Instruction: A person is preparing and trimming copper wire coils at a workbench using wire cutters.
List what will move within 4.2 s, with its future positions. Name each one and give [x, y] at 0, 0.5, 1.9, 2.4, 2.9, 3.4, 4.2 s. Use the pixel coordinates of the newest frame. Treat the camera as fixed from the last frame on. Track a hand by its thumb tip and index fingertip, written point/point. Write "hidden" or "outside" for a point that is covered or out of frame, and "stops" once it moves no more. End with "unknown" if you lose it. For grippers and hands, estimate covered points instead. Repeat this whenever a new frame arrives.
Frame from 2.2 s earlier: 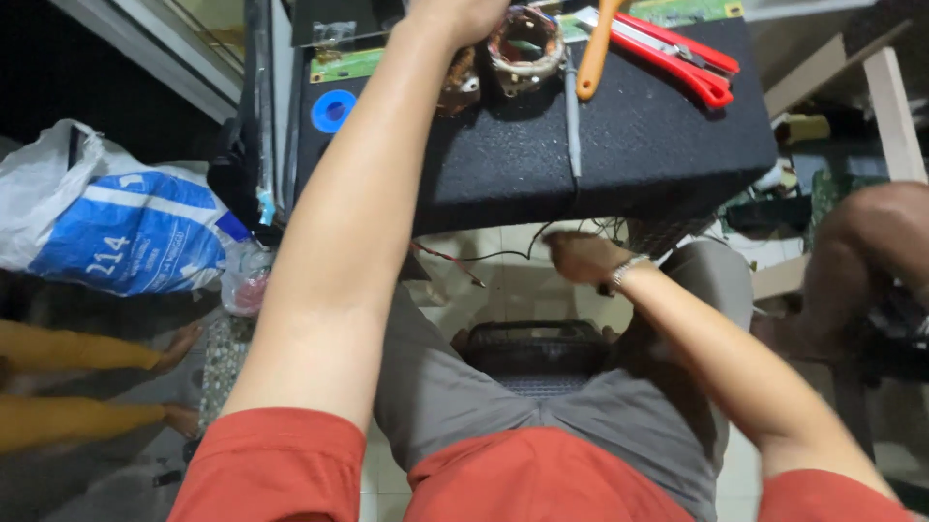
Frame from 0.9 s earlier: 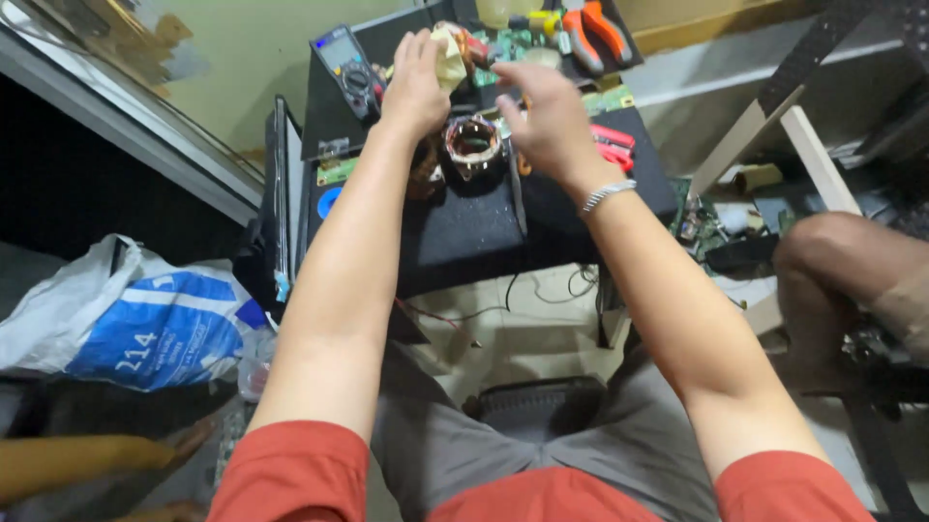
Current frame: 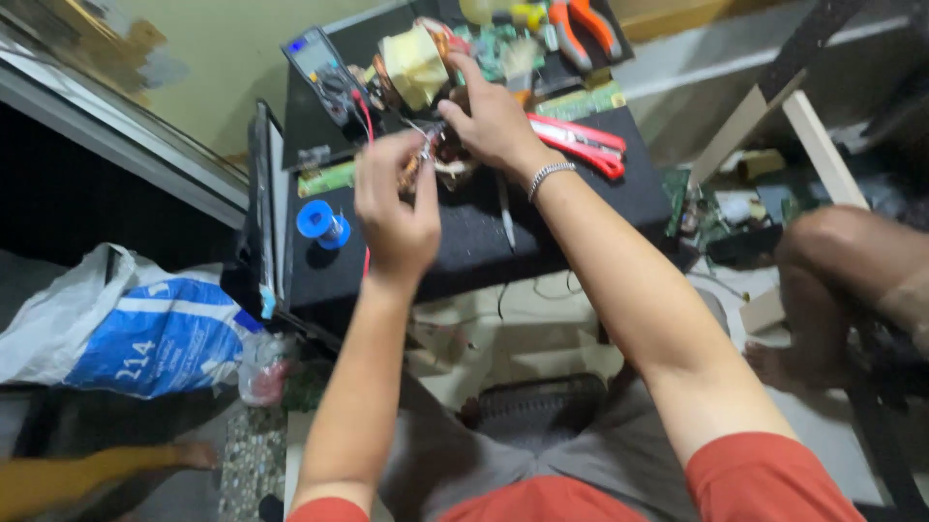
copper stator coil with spoke-like ties: [396, 74] [400, 67] [410, 43] [410, 31] [374, 12] [365, 27] [347, 20]
copper stator coil with dark core: [446, 51] [411, 38] [405, 2] outside outside outside outside
yellow masking tape strip: [414, 65] [413, 61] [437, 16] [444, 20] outside outside outside
left hand: [423, 157]/[421, 142] [413, 110]/[396, 36] [410, 80]/outside [432, 78]/outside outside outside outside
right hand: [442, 105]/[445, 56] [435, 80]/[418, 36] outside outside outside [409, 13]/outside outside

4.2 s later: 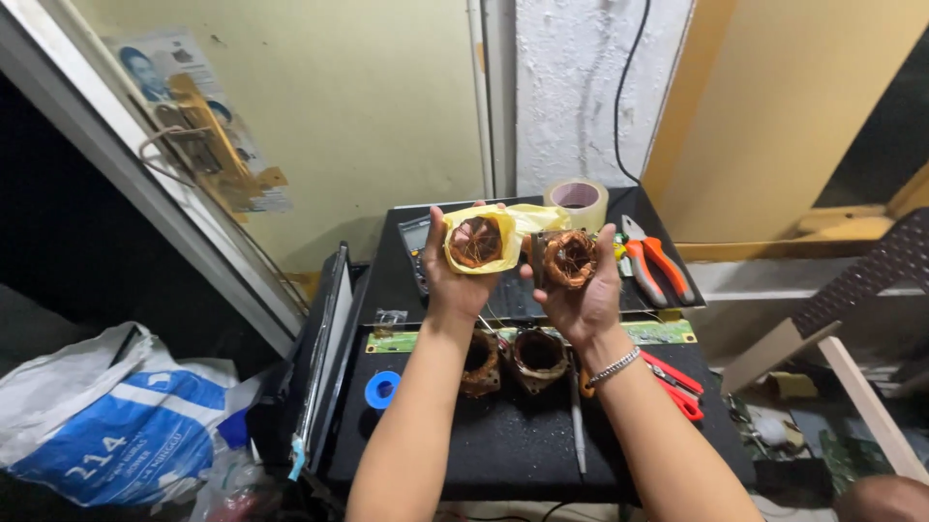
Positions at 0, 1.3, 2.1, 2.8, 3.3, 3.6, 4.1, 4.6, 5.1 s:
copper stator coil with spoke-like ties: [476, 241] [461, 234] [447, 231] [496, 253] [549, 266] [546, 292] [513, 237] [443, 221] [516, 248]
copper stator coil with dark core: [566, 260] [511, 298] stops
yellow masking tape strip: [515, 226] [509, 222] [470, 271] [536, 255] [598, 260] [592, 274] [541, 253] [489, 251] [576, 266]
left hand: [430, 209]/[479, 206] [425, 208]/[475, 211] [402, 211]/[434, 215] [456, 211]/[512, 221] [591, 305]/[557, 253] [564, 326]/[566, 273] [490, 217]/[519, 250] [437, 205]/[441, 213] [553, 258]/[530, 243]
right hand: [609, 223]/[546, 231] [514, 256]/[562, 216] [496, 292]/[500, 307] [556, 250]/[568, 241] [634, 230]/[649, 235] [676, 239]/[690, 250] [622, 224]/[627, 234] [513, 294]/[537, 321] [641, 242]/[611, 247]

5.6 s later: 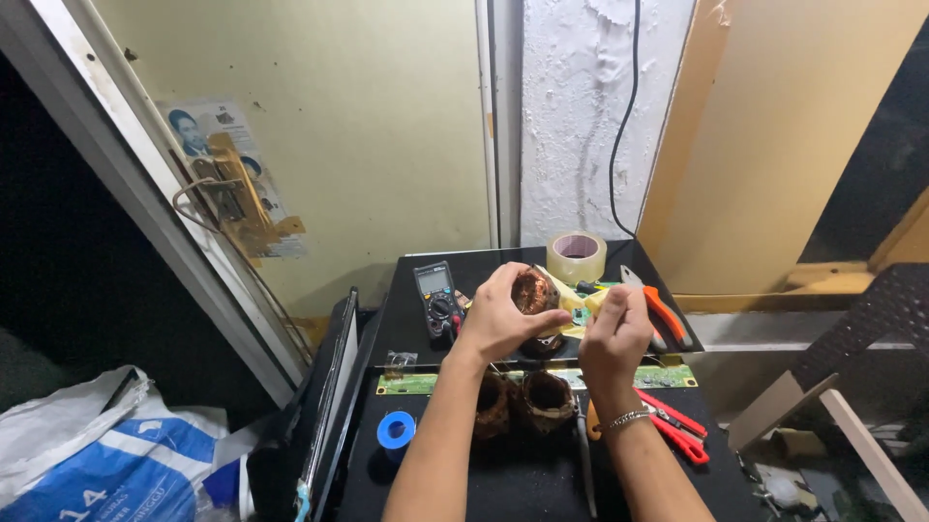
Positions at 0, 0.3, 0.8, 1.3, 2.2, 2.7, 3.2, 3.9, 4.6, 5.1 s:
copper stator coil with spoke-like ties: [533, 293] [503, 277] [436, 259] [485, 273] [493, 269] [499, 274] [453, 271] [441, 269] [486, 273] [506, 277]
yellow masking tape strip: [578, 302] [570, 280] [500, 299] [540, 301] [591, 287] [540, 307] [504, 310] [495, 320] [508, 319] [549, 309]
left hand: [570, 320]/[537, 279] [525, 278]/[524, 272] [391, 261]/[437, 243] [438, 255]/[504, 252] [452, 264]/[501, 251] [456, 269]/[505, 256] [410, 271]/[473, 255] [395, 276]/[467, 258] [453, 264]/[506, 267] [465, 267]/[519, 256]
right hand: [617, 286]/[599, 312] [661, 278]/[641, 296] [524, 329]/[542, 337] [524, 334]/[546, 325] [595, 284]/[590, 270] [529, 300]/[525, 292] [498, 341]/[487, 319] [494, 333]/[484, 345] [515, 321]/[505, 317] [527, 310]/[546, 281]

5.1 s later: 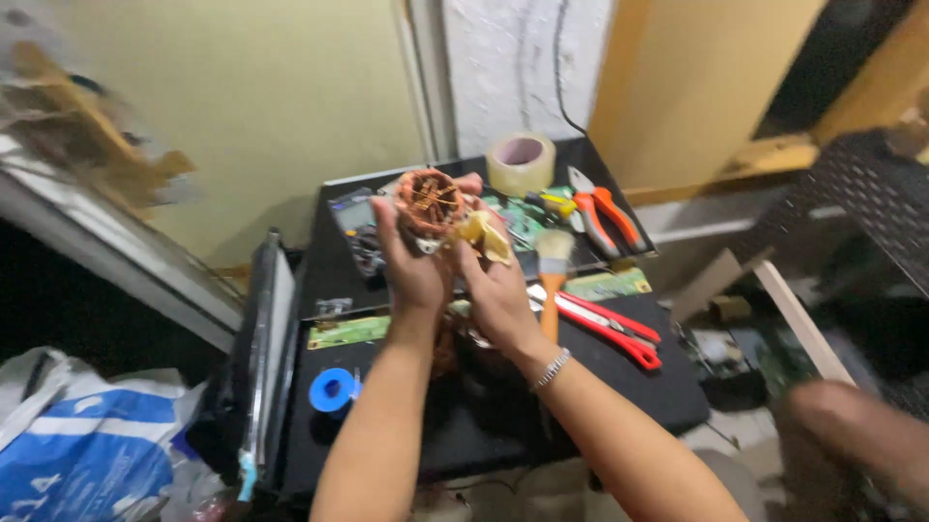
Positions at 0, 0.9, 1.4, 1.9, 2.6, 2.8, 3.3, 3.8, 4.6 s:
copper stator coil with spoke-like ties: [430, 203] [449, 206] [429, 204] [414, 204] [424, 204] stops
yellow masking tape strip: [486, 235] [504, 240] [542, 242] [526, 242] [517, 246] [518, 246] [523, 244] [550, 247] hidden
left hand: [374, 197]/[442, 174] [409, 204]/[490, 187] [365, 189]/[439, 166] [355, 189]/[424, 164] [369, 187]/[441, 170] [375, 185]/[442, 171] [370, 191]/[440, 177] [372, 189]/[439, 173] [374, 187]/[441, 169]
right hand: [460, 240]/[481, 201] [494, 231]/[523, 179] [523, 216]/[539, 184] [534, 209]/[532, 196] [492, 222]/[502, 219] [502, 217]/[511, 188] [501, 234]/[515, 186] [576, 202]/[540, 202] [517, 209]/[526, 195]

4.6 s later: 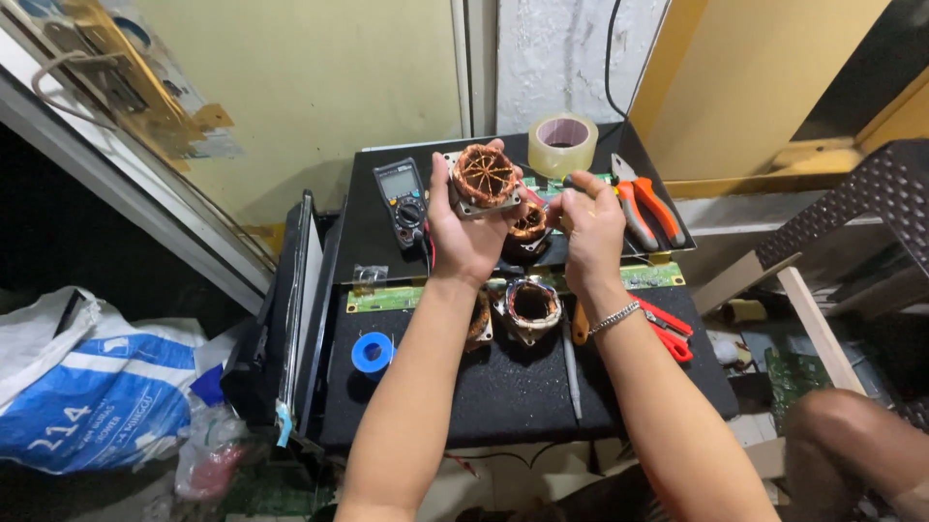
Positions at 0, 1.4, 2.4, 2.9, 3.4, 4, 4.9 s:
copper stator coil with spoke-like ties: [485, 178] [494, 186] [483, 184] [486, 188] [489, 183] [513, 218] [500, 208]
left hand: [435, 156]/[498, 143] [442, 160]/[497, 161] [456, 154]/[477, 169] [467, 152]/[486, 164] [492, 164]/[477, 151] [509, 198]/[498, 220] [499, 180]/[490, 189]
right hand: [565, 190]/[575, 176] [757, 174]/[782, 139] [535, 181]/[528, 181] [505, 195]/[510, 182] [523, 180]/[529, 206] [535, 215]/[545, 228] [527, 210]/[530, 216]

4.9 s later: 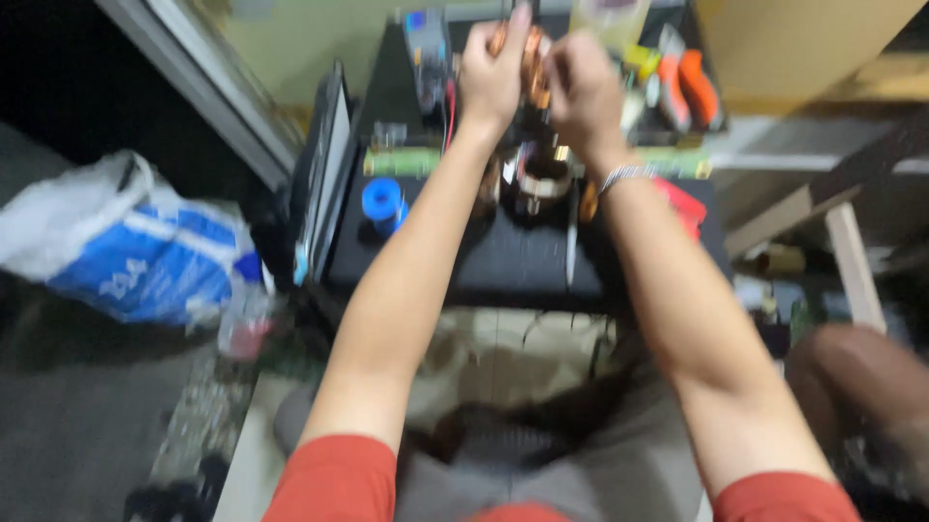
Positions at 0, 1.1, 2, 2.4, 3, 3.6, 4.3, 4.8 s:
copper stator coil with spoke-like ties: [523, 55] [526, 33] [521, 34] [534, 38] [525, 40] [525, 36] [527, 35] [526, 19]
left hand: [523, 14]/[516, 37] outside outside/[523, 1] outside/[534, 2] outside/[525, 6] outside outside outside
right hand: [550, 57]/[552, 65] [564, 25]/[547, 70] [544, 34]/[544, 32] [573, 24]/[555, 75] [551, 35]/[550, 43] [554, 30]/[534, 67] [555, 33]/[551, 23] [547, 33]/[552, 24]

